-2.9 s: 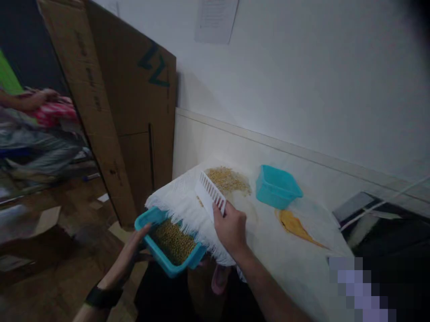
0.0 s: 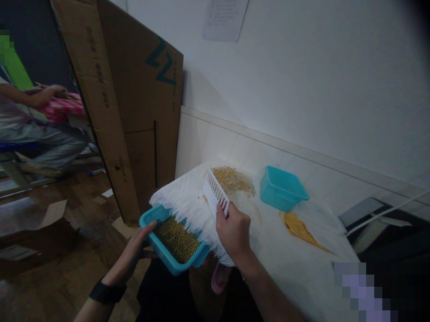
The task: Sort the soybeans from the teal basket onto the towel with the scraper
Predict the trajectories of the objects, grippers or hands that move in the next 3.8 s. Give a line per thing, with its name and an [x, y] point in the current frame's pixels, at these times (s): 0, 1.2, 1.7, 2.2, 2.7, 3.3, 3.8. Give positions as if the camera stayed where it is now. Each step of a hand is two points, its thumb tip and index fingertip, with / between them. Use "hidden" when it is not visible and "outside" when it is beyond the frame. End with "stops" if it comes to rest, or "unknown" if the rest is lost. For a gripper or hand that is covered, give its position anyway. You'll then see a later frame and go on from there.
white slotted scraper: [215, 194] [214, 191] [213, 191] [213, 197] [208, 199] [214, 204] [214, 207]
right hand: [222, 205]/[217, 212] [220, 201]/[215, 207] [217, 200]/[214, 206] [220, 207]/[216, 217] [219, 207]/[212, 205] [223, 213]/[219, 217] [222, 219]/[217, 217]

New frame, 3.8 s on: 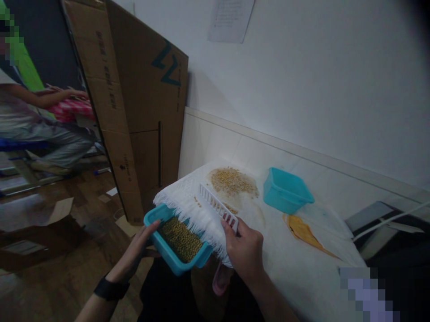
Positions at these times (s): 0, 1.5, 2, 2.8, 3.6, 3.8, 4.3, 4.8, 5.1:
white slotted scraper: [218, 208] [207, 206] [216, 198] [224, 199] [219, 201] [219, 202] [231, 215] [226, 215] [219, 217]
right hand: [226, 220]/[220, 218] [218, 214]/[212, 215] [223, 208]/[219, 212] [232, 209]/[227, 215] [225, 212]/[222, 218] [225, 213]/[222, 219] [236, 225]/[232, 229] [233, 226]/[229, 224] [231, 230]/[225, 229]

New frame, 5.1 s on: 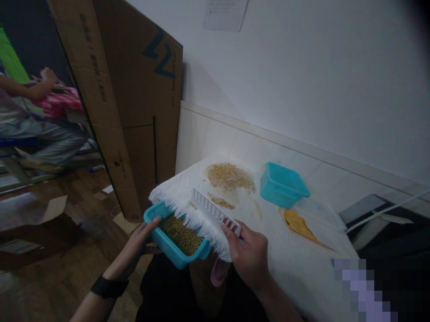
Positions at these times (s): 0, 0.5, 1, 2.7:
white slotted scraper: [215, 212] [210, 213] [223, 193] [231, 208]
right hand: [226, 225]/[221, 223] [224, 218]/[219, 217] [230, 202]/[227, 209] [238, 218]/[235, 224]

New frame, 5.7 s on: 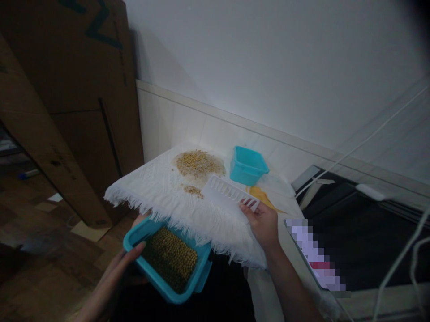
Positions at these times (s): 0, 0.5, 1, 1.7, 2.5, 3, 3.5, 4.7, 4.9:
white slotted scraper: [230, 197] [225, 198] [224, 204] [226, 198] [218, 195] [213, 200] [223, 199] [224, 196] [227, 194]
right hand: [239, 202]/[238, 203] [234, 204]/[234, 205] [234, 209]/[233, 210] [236, 204]/[234, 207] [227, 203]/[225, 205] [223, 206]/[220, 208] [231, 206]/[231, 205] [233, 200]/[233, 200] [236, 198]/[235, 198]

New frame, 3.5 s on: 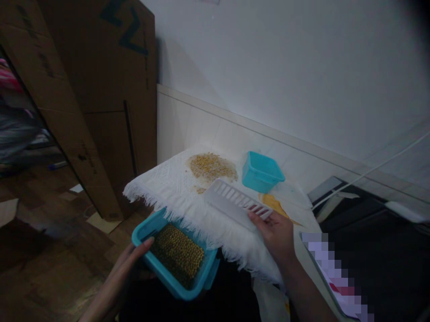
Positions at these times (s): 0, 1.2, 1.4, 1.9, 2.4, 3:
white slotted scraper: [237, 204] [238, 201] [241, 199] [235, 202] [233, 207] [231, 212]
right hand: [246, 212]/[245, 211] [248, 206]/[247, 206] [251, 205]/[250, 204] [245, 209]/[244, 211] [241, 215]/[240, 214] [241, 222]/[237, 222]

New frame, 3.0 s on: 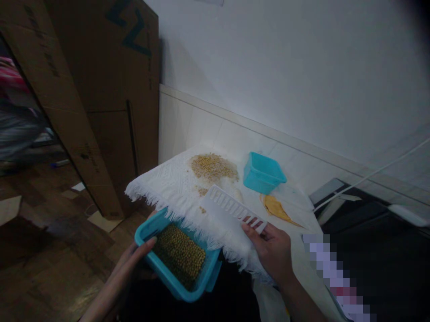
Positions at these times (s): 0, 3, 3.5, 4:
white slotted scraper: [232, 213] [210, 219] [232, 196] [234, 202]
right hand: [243, 223]/[238, 223] [224, 221]/[222, 222] [239, 203]/[238, 203] [242, 208]/[241, 211]

